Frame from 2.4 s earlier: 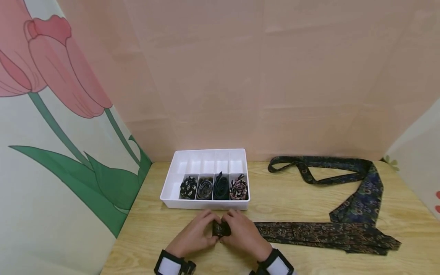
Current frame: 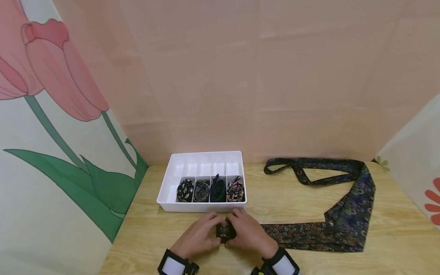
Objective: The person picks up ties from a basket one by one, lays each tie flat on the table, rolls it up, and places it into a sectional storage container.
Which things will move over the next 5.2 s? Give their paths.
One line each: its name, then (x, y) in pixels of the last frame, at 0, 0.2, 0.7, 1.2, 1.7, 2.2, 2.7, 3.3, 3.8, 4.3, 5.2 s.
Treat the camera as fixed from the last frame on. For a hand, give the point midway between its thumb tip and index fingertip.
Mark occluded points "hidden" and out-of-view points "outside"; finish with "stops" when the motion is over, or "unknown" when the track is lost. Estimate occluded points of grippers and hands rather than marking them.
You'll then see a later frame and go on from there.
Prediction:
brown patterned tie: (289, 235) (285, 236) (282, 236) (280, 235) (277, 235) (277, 235) (230, 234) (230, 235) (231, 234) (228, 232) (230, 229)
right hand: (238, 235) (239, 236) (240, 234) (236, 233) (237, 232) (239, 234) (241, 237) (241, 237) (243, 235) (243, 236) (244, 229)

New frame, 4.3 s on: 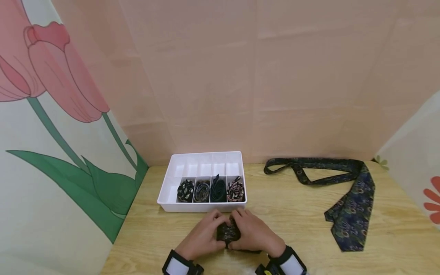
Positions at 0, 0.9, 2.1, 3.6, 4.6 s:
brown patterned tie: (228, 232) (231, 228) (230, 233) (226, 221) (227, 225)
left hand: (240, 235) (241, 229) (243, 234) (240, 221) (241, 226)
right hand: (243, 236) (245, 229) (244, 233) (242, 219) (251, 220)

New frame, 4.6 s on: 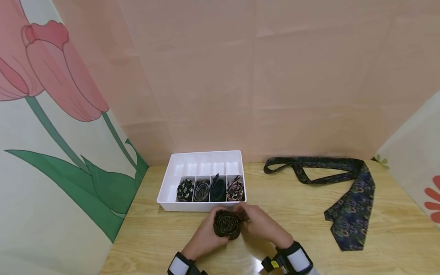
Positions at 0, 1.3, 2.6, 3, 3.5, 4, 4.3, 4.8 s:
brown patterned tie: (227, 224) (214, 213) (168, 184) (170, 186) stops
left hand: (240, 225) (226, 213) (180, 187) (181, 189) (180, 188) (181, 188) (190, 197) (204, 207)
right hand: (250, 219) (243, 221) (244, 226) (243, 227) (243, 227) (276, 203) (302, 173) (308, 165)

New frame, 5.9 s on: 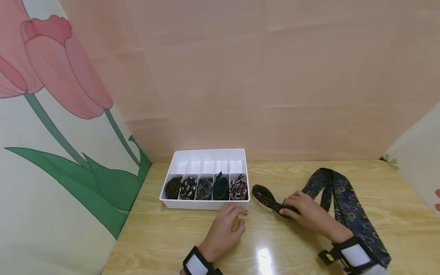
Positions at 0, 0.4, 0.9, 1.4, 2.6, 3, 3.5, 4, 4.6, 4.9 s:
navy floral tie: (333, 183) (316, 189) (303, 188) (287, 201) (286, 214) (285, 218) (286, 219) (286, 218) (286, 218) (283, 219)
left hand: (256, 217) (271, 227) (249, 230) (205, 214) (185, 210) (182, 211) (184, 212) (185, 211) (177, 208) (174, 210)
right hand: (292, 212) (280, 235) (333, 210) (359, 216) (374, 211) (369, 217) (388, 216) (399, 218) (404, 213) (372, 198)

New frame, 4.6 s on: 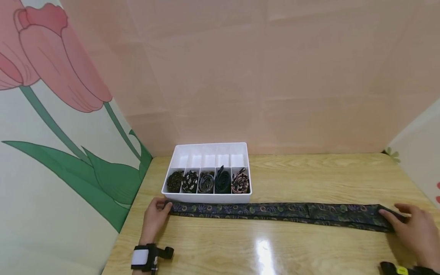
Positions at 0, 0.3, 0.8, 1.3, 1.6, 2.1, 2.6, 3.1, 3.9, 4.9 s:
left hand: (178, 203) (176, 204) (176, 207) (182, 206) (186, 203) (192, 206) (199, 207) (207, 210) (199, 209) (208, 218)
right hand: (405, 207) (374, 191) (252, 235) (218, 228) stops

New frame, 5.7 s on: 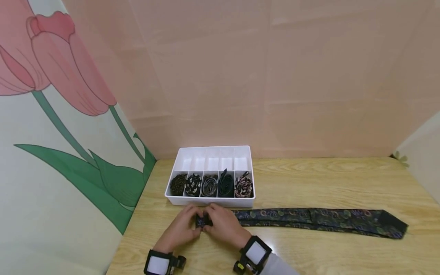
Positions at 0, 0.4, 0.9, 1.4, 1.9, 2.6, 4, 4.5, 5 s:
navy floral tie: (298, 218) (299, 218) (302, 219) (301, 220) (298, 221) (295, 222) (289, 221) stops
left hand: (212, 224) (216, 222) (220, 223) (224, 224) (226, 226) (229, 226) (234, 227) (236, 224) (239, 225)
right hand: (214, 222) (217, 221) (224, 223) (225, 223) (229, 225) (231, 225) (236, 226) (240, 225) (243, 227)

